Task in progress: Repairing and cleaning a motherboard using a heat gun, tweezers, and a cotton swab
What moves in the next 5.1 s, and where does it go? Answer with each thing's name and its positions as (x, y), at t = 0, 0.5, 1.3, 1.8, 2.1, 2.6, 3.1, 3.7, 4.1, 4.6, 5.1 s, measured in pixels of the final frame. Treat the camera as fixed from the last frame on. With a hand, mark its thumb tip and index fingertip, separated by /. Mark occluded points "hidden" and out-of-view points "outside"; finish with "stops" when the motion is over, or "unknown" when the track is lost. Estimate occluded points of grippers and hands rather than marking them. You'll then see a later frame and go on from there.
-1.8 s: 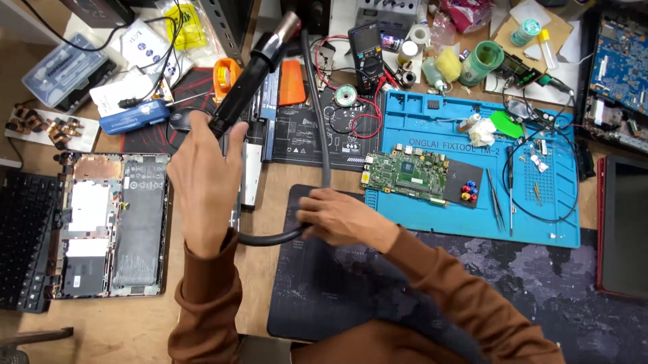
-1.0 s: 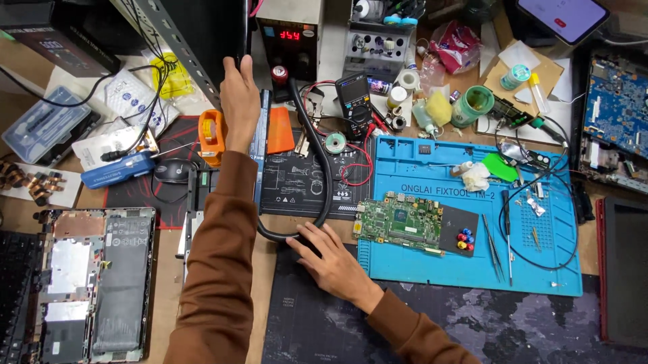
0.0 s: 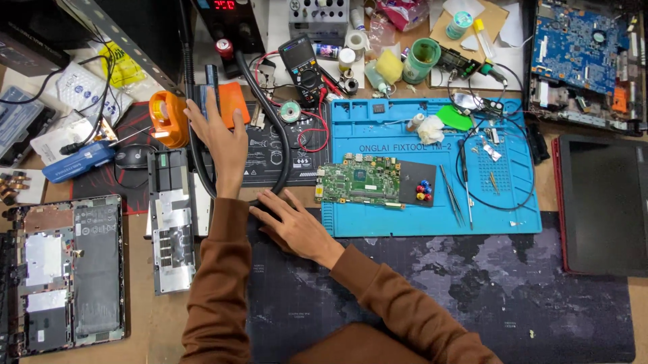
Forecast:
white cotton wad: (430, 129) (430, 129) (431, 130) (397, 168) (396, 170) (396, 173) (396, 172) (396, 171) (409, 160) (396, 175) (398, 174)
left hand: (235, 111)/(208, 89) (318, 165)/(326, 162) (335, 171)/(334, 163) (338, 172)/(334, 165) (339, 173)/(335, 164) (338, 173)/(334, 162) (355, 188)/(336, 159) (351, 211)/(333, 159) stops
right hand: (260, 227)/(251, 209) (405, 189)/(398, 182) (432, 142)/(437, 140) (407, 171)/(406, 170) (408, 178)/(401, 180) (413, 176)/(397, 178) (413, 177)/(397, 175) (411, 174)/(399, 177) (424, 165)/(415, 164) (415, 187)/(396, 181) (413, 180)/(403, 181)

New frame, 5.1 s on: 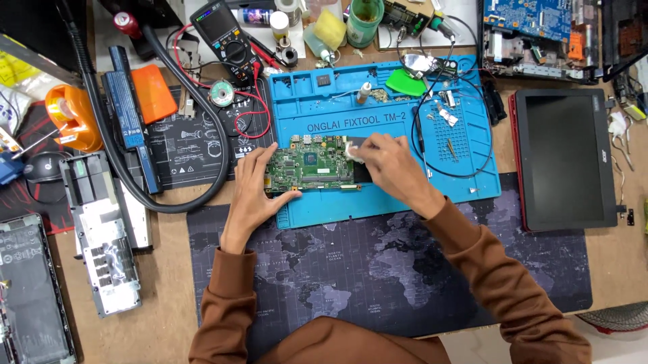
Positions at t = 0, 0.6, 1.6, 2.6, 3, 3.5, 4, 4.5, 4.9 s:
white cotton wad: (351, 150) (351, 153) (346, 152) (348, 146) (342, 149) (364, 131) (379, 120) (362, 141) (354, 143)
right hand: (366, 156)/(356, 157) (355, 161)/(354, 164) (348, 161)/(345, 159) (355, 147)/(352, 145) (344, 156)/(345, 156) (364, 131)/(365, 129) (383, 120)/(380, 113) (369, 139)/(364, 136) (359, 144)/(356, 141)

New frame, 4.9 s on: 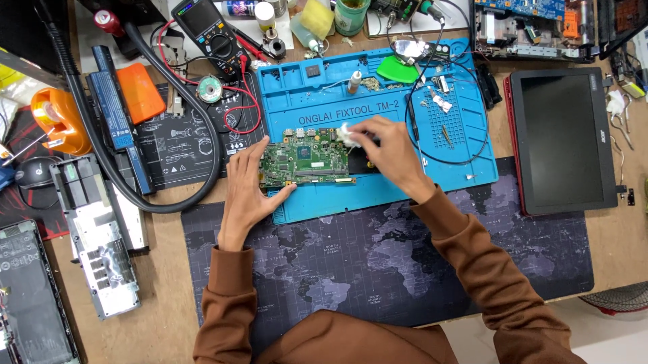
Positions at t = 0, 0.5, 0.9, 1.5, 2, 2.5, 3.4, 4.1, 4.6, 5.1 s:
white cotton wad: (346, 134) (344, 138) (338, 146) (340, 145) (340, 145) (335, 138) (324, 137) (340, 139) (338, 139) (341, 134)
right hand: (351, 136)/(348, 133) (340, 142)/(340, 141) (342, 151)/(342, 152) (346, 147)/(345, 147) (346, 149)/(346, 151) (336, 144)/(338, 144) (324, 144)/(327, 141) (344, 143)/(345, 141) stops

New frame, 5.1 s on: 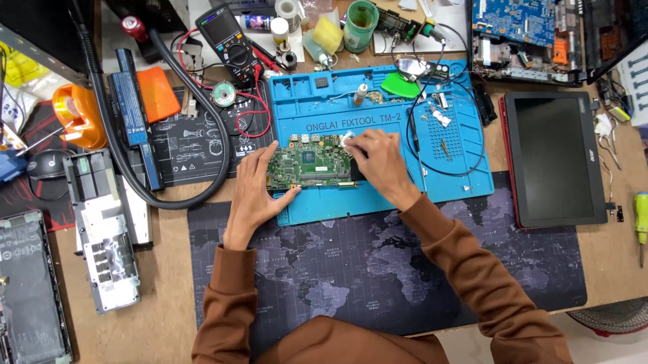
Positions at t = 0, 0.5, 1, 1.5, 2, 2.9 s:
white cotton wad: (346, 141) (348, 147) (343, 155) (343, 152) (345, 147) (347, 137)
right hand: (347, 147)/(346, 147) (350, 153)/(348, 150) (348, 161)/(349, 162) (349, 159)/(351, 158) (352, 154)/(354, 152) (348, 143)/(349, 137)

